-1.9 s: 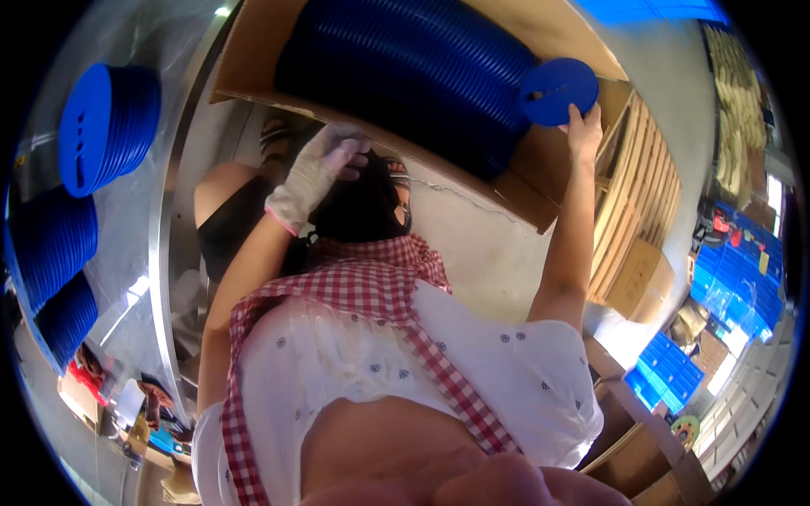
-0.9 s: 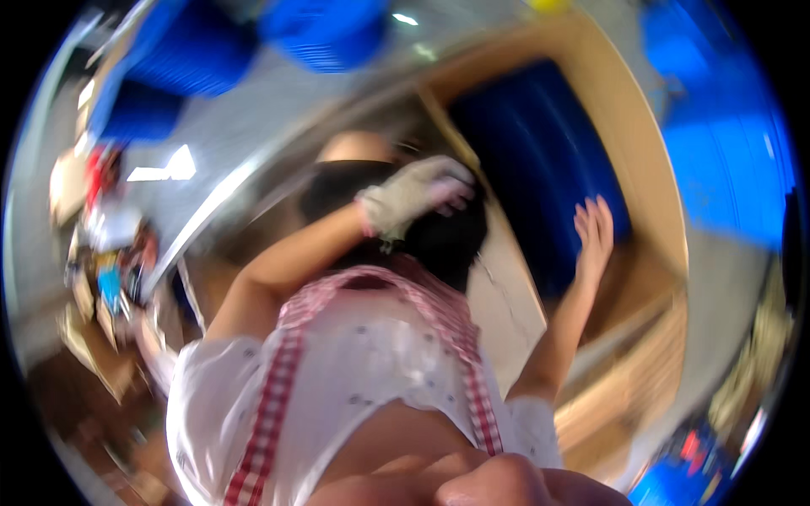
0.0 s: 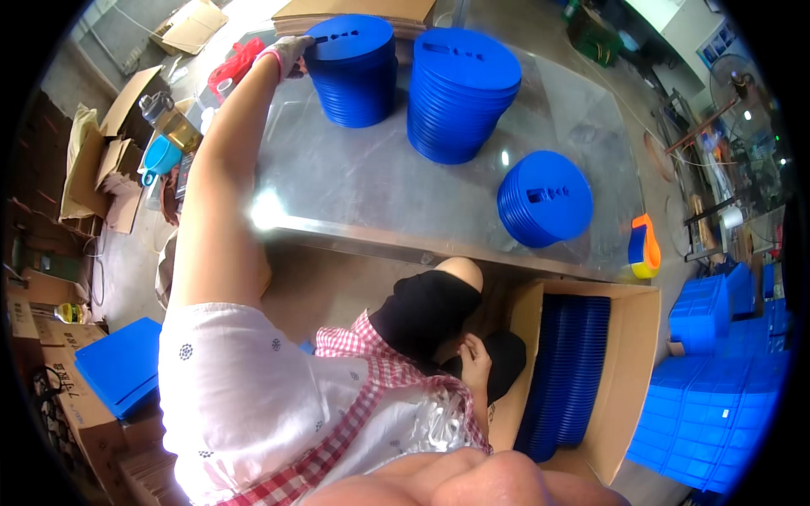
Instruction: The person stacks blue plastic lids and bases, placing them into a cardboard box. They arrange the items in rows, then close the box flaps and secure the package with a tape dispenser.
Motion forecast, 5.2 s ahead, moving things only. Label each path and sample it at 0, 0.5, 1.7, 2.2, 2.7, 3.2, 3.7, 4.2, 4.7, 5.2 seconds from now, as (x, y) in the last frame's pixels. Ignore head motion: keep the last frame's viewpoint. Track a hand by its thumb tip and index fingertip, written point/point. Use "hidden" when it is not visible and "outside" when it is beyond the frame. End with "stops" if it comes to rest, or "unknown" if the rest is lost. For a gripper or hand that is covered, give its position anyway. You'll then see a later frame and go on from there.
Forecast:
stack of blue plastic reel discs: (349, 46) (348, 47) (342, 61) (295, 58) (467, 275) (531, 343) (549, 338) (542, 328) (513, 337) (503, 357)
left hand: (315, 40)/(311, 50) (319, 56)/(315, 68) (316, 61)/(313, 66) (267, 47)/(273, 48) (443, 253)/(452, 244) (516, 344)/(528, 338) (528, 332)/(537, 308) (520, 320)/(522, 315) (510, 312)/(525, 311) (512, 319)/(528, 318)
right hand: (463, 345)/(466, 335) (459, 345)/(460, 335) (458, 343)/(460, 334) (460, 338)/(463, 328) (475, 359)/(537, 317) (553, 369)/(579, 357) (545, 386)/(580, 370) (565, 380)/(600, 371) (535, 406)/(563, 393) (480, 431)/(508, 410)

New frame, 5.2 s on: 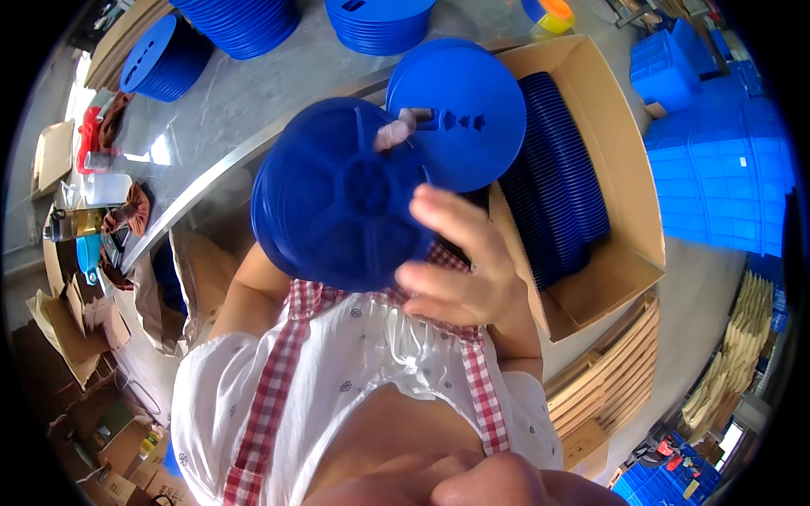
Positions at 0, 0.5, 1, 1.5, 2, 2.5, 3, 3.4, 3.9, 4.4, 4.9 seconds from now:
stack of blue plastic reel discs: (386, 164) (382, 153) (387, 149) (360, 173) (523, 177) (618, 245) (610, 273) (602, 261) (619, 286) (599, 235) (578, 185)
left hand: (365, 117)/(402, 108) (363, 113)/(399, 103) (367, 111)/(401, 101) (388, 121)/(426, 112) (534, 156)/(547, 170) (607, 230)/(601, 243) (598, 257)/(589, 287) (590, 258)/(583, 284) (602, 283)/(601, 292) (579, 208)/(578, 209) (582, 158)/(580, 161)
right hand: (427, 270)/(433, 223) (447, 245)/(481, 198) (522, 178)/(547, 144) (417, 282)/(443, 205) (485, 242)/(557, 214) (643, 269)/(669, 265) (633, 270)/(642, 264) (625, 258)/(631, 251) (643, 289)/(654, 283) (638, 258)/(645, 252) (624, 279)/(634, 269)

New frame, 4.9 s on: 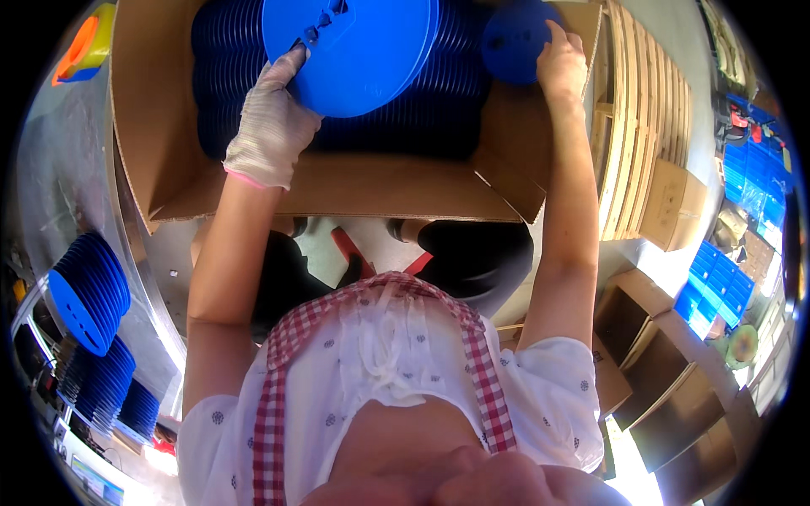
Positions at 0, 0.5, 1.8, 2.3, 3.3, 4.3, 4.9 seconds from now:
stack of blue plastic reel discs: (352, 44) (358, 39) (527, 58) (508, 58) (500, 38) hidden hidden
left hand: (292, 48)/(304, 40) (288, 43)/(289, 34) (367, 58)/(382, 48) (365, 56)/(386, 51) (370, 61)/(391, 59) (356, 60)/(369, 50) (399, 237)/(411, 220)
right hand: (548, 43)/(548, 20) (538, 47)/(536, 24) (542, 43)/(549, 12) (521, 36)/(527, 16) (508, 18)/outside (607, 186)/(614, 105) outside

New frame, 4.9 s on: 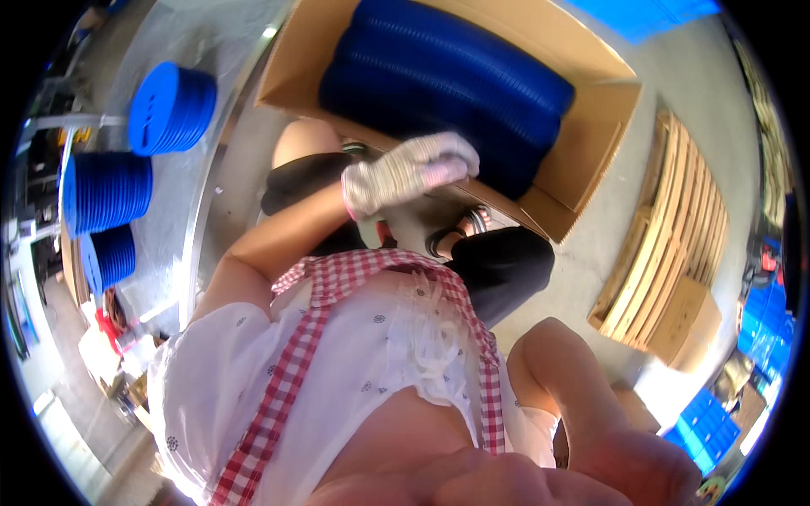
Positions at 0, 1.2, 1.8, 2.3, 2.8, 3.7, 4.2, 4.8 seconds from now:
blue plastic reel disc: (91, 262) (99, 265) (99, 288) (106, 275) (297, 123) (582, 128) (578, 104) (563, 99)
left hand: (461, 165)/(472, 164) (105, 289)/(110, 292) (104, 303)/(108, 298) (100, 213)/(108, 190) (281, 33)/(330, 38) (494, 139)/(500, 140) (490, 137)/(499, 140) (480, 151)/(489, 147)

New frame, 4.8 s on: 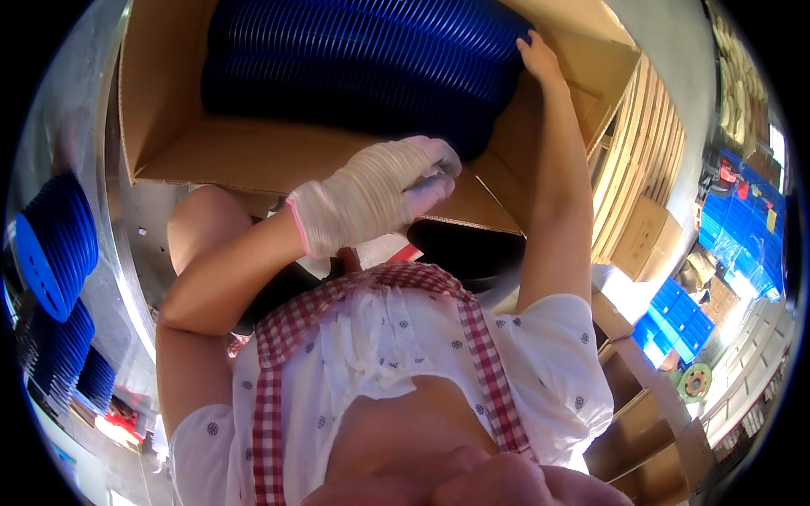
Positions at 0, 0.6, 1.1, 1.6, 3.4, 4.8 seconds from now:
left hand: (440, 188)/(448, 173) (410, 105)/(408, 97) (426, 175)/(417, 165) (424, 175)/(414, 167) outside outside
right hand: (518, 37)/(529, 31) (329, 215)/(329, 179) (330, 210)/(329, 175) (335, 210)/(336, 178) (337, 207)/(334, 172) (342, 214)/(335, 178)

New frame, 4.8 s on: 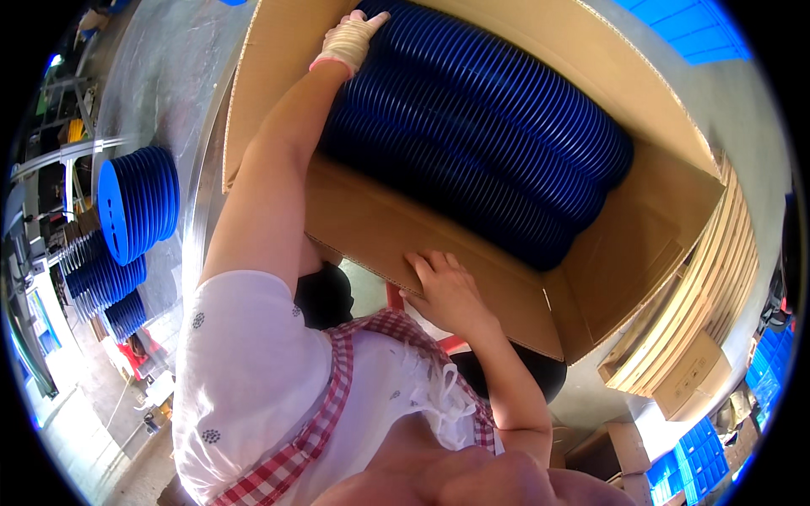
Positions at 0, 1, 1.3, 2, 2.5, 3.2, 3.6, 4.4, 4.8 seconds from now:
left hand: (350, 43)/(385, 14) (388, 34)/(406, 22) (410, 41)/(409, 22) (414, 38)/(432, 30) (436, 44)/(443, 23) (458, 50)/(473, 29) (458, 53)/(499, 46) (483, 68)/(504, 46) (490, 72)/(516, 61)

